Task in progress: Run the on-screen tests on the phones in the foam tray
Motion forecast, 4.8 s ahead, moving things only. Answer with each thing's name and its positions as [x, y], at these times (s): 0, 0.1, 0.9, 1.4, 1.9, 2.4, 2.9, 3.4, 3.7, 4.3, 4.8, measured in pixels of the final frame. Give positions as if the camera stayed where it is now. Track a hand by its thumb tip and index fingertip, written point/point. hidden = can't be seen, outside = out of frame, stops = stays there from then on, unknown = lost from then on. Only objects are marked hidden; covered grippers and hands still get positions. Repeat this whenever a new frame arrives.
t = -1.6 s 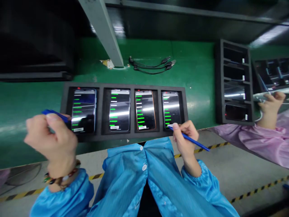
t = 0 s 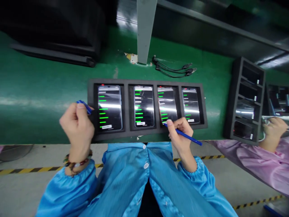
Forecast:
blue pen: [185, 136] [168, 135] [169, 132] [157, 134] [129, 137] [131, 136] [139, 135] [155, 138] [163, 145] [218, 70] [207, 68]
blue pen cap: [84, 107] [95, 109] [96, 108] [99, 110] [101, 111] [102, 110] [114, 115] hidden hidden hidden hidden
left hand: [81, 106]/[92, 112] [90, 108]/[99, 114] [92, 107]/[100, 114] [94, 108]/[104, 116] [98, 109]/[105, 119] [98, 109]/[106, 118] [115, 118]/[117, 114] [135, 132]/[141, 126] [142, 139]/[145, 140] [119, 110]/[107, 94] [107, 106]/[101, 90]
right hand: [168, 122]/[173, 130] [157, 123]/[165, 130] [161, 120]/[168, 132] [148, 123]/[157, 132] [132, 125]/[140, 135] [132, 125]/[141, 135] [140, 121]/[151, 132] [144, 123]/[157, 134] [145, 131]/[161, 140] [214, 72]/[217, 66] [196, 111]/[193, 101]

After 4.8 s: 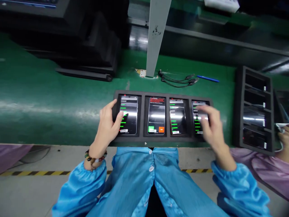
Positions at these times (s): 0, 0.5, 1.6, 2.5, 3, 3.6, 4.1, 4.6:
left hand: [121, 113]/[116, 100] [121, 113]/[116, 101] [117, 115]/[124, 110] [123, 122]/[120, 106] [146, 93]/[142, 85] [123, 89]/[121, 82] [118, 116]/[115, 101] [115, 116]/[114, 103]
right hand: [200, 117]/[197, 108] [165, 141]/[156, 133] [166, 127]/[160, 117] [168, 131]/[159, 125] [168, 130]/[161, 122] [169, 132]/[162, 125] [161, 133]/[153, 127] [161, 131]/[154, 125]

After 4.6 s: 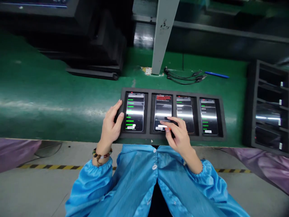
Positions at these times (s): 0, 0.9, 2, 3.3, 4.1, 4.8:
left hand: [123, 114]/[122, 102] [123, 114]/[122, 102] [123, 112]/[123, 102] [128, 110]/[132, 105] [143, 116]/[150, 111] [154, 121]/[156, 111]
right hand: [168, 129]/[161, 123] [166, 132]/[157, 128] [229, 121]/[227, 111] [217, 130]/[209, 123] [214, 123]/[212, 113] [188, 128]/[185, 117]

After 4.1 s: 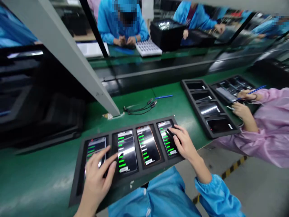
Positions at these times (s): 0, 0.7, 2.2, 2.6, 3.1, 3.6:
left hand: [113, 163]/[117, 154] [126, 162]/[126, 149] [98, 170]/[107, 160] [88, 169]/[95, 158] [88, 170]/[94, 158] [84, 167]/[80, 156]
right hand: [176, 136]/[170, 129] [157, 152]/[150, 143] [175, 139]/[166, 133] [157, 143]/[147, 141] [140, 149]/[128, 145] [140, 157]/[128, 155]

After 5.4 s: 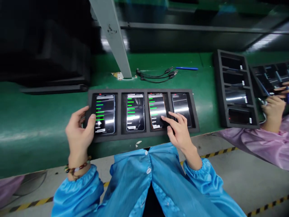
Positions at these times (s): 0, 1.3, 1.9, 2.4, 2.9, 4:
left hand: [95, 116]/[87, 107] [100, 121]/[101, 113] [101, 120]/[100, 112] [100, 120]/[97, 111] [99, 119]/[97, 112] [113, 112]/[106, 97]

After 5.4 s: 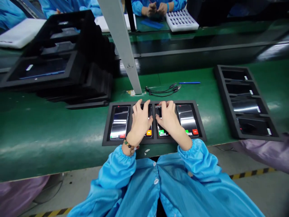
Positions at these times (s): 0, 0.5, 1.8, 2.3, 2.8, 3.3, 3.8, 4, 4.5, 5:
left hand: [150, 116]/[150, 101] [147, 115]/[146, 100] [111, 128]/[105, 122] [111, 124]/[107, 116] [110, 122]/[109, 115] [112, 126]/[110, 118] [116, 130]/[110, 118] [116, 129]/[110, 117] [131, 119]/[122, 106] [128, 114]/[123, 103]
right hand: [159, 114]/[159, 107] [161, 112]/[162, 105] [150, 143]/[141, 135] [198, 134]/[192, 126] [184, 137]/[177, 129] [156, 137]/[148, 130] [184, 134]/[177, 126] [177, 136]/[170, 128] [191, 118]/[191, 112] [192, 117]/[190, 114]

